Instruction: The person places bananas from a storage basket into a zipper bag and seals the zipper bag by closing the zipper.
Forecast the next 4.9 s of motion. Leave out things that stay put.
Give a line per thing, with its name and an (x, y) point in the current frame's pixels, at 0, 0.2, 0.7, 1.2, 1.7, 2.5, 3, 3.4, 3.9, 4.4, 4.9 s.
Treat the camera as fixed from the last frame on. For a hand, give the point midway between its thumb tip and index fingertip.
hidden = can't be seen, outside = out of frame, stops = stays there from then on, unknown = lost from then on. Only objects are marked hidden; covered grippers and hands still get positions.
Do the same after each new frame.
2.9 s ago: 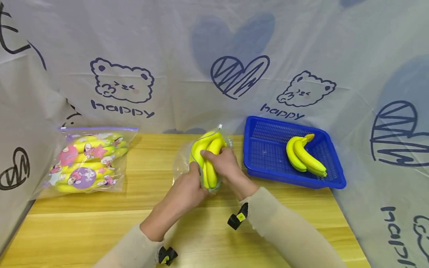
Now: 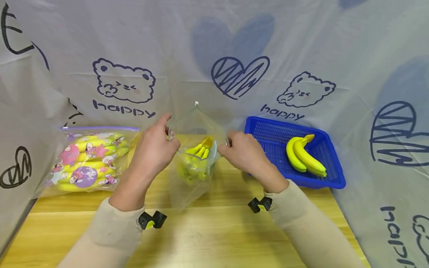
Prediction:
clear zipper bag with green print: (195, 158) (193, 165) (198, 173) (202, 174) stops
yellow banana bunch: (196, 159) (196, 173) (202, 176) stops
yellow banana bunch: (303, 156) (303, 156) (303, 156) (303, 156) (303, 156) (303, 156) (303, 156) (303, 152) (303, 153) (281, 152) (278, 151)
left hand: (175, 130) (176, 142) (171, 151) (174, 154) (179, 156) (186, 156) (186, 158) stops
right hand: (223, 153) (220, 157) (226, 154) (231, 146) (229, 147) (257, 140) (282, 144) (289, 149) (291, 152) (277, 151) (273, 148)

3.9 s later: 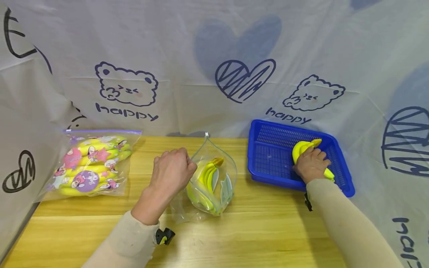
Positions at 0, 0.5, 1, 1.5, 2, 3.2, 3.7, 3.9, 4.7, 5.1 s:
clear zipper bag with green print: (206, 181) (207, 181) (206, 181) (206, 181) (207, 182) (204, 188) (207, 190) (207, 191) (205, 182) (202, 175)
yellow banana bunch: (310, 159) (287, 158) (284, 157) (287, 158) (283, 150) (225, 184) (222, 182) (219, 183) (211, 174) (204, 171)
left hand: (186, 165) (186, 164) (187, 165) (186, 164) (186, 163) (194, 161) (200, 162) (198, 161) (198, 159) (189, 154)
right hand: (297, 156) (282, 156) (279, 152) (281, 154) (280, 150) (226, 180) (213, 168) (210, 168) (208, 167) (230, 168)

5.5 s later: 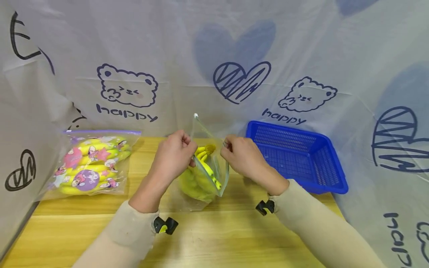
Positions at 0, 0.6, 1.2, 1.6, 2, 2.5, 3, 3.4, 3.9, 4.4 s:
clear zipper bag with green print: (202, 167) (200, 163) (204, 156) (207, 151) (197, 152) (198, 167) (201, 169) stops
yellow banana bunch: (194, 183) (195, 193) (204, 188) (207, 184) (194, 187) (194, 195) (200, 194) (199, 192) (196, 192) (187, 190)
yellow banana bunch: (206, 167) (201, 170) (207, 168) (210, 166) (201, 169) (205, 176) (210, 176) (210, 176) (208, 178) (203, 180)
left hand: (191, 144) (186, 129) (164, 118) (165, 119) (148, 122) (150, 141) (159, 146) (158, 145) (161, 145) (161, 150)
right hand: (225, 150) (206, 144) (229, 141) (248, 126) (250, 120) (243, 138) (231, 142) (220, 141) (188, 145) (169, 149)

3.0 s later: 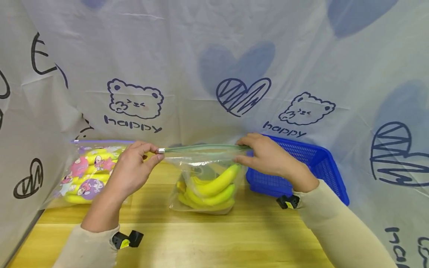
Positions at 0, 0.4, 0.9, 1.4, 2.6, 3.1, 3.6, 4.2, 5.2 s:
right hand: (233, 153) (222, 151) (192, 155) (173, 158) (188, 159) (196, 156) (213, 149) (230, 147) (243, 138)

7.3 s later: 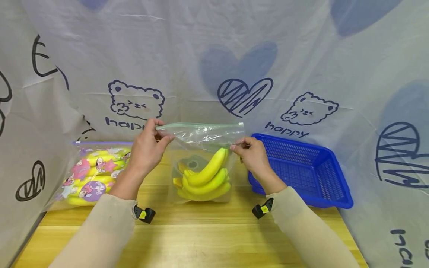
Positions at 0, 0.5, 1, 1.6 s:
clear zipper bag with green print: (200, 162) (202, 160) (200, 189) hidden
yellow banana bunch: (201, 191) (203, 169) (198, 179) (197, 182)
yellow banana bunch: (205, 173) (202, 155) (205, 166) (205, 168)
left hand: (170, 131) (164, 164) (165, 215) unknown
right hand: (230, 146) (227, 163) (230, 197) unknown

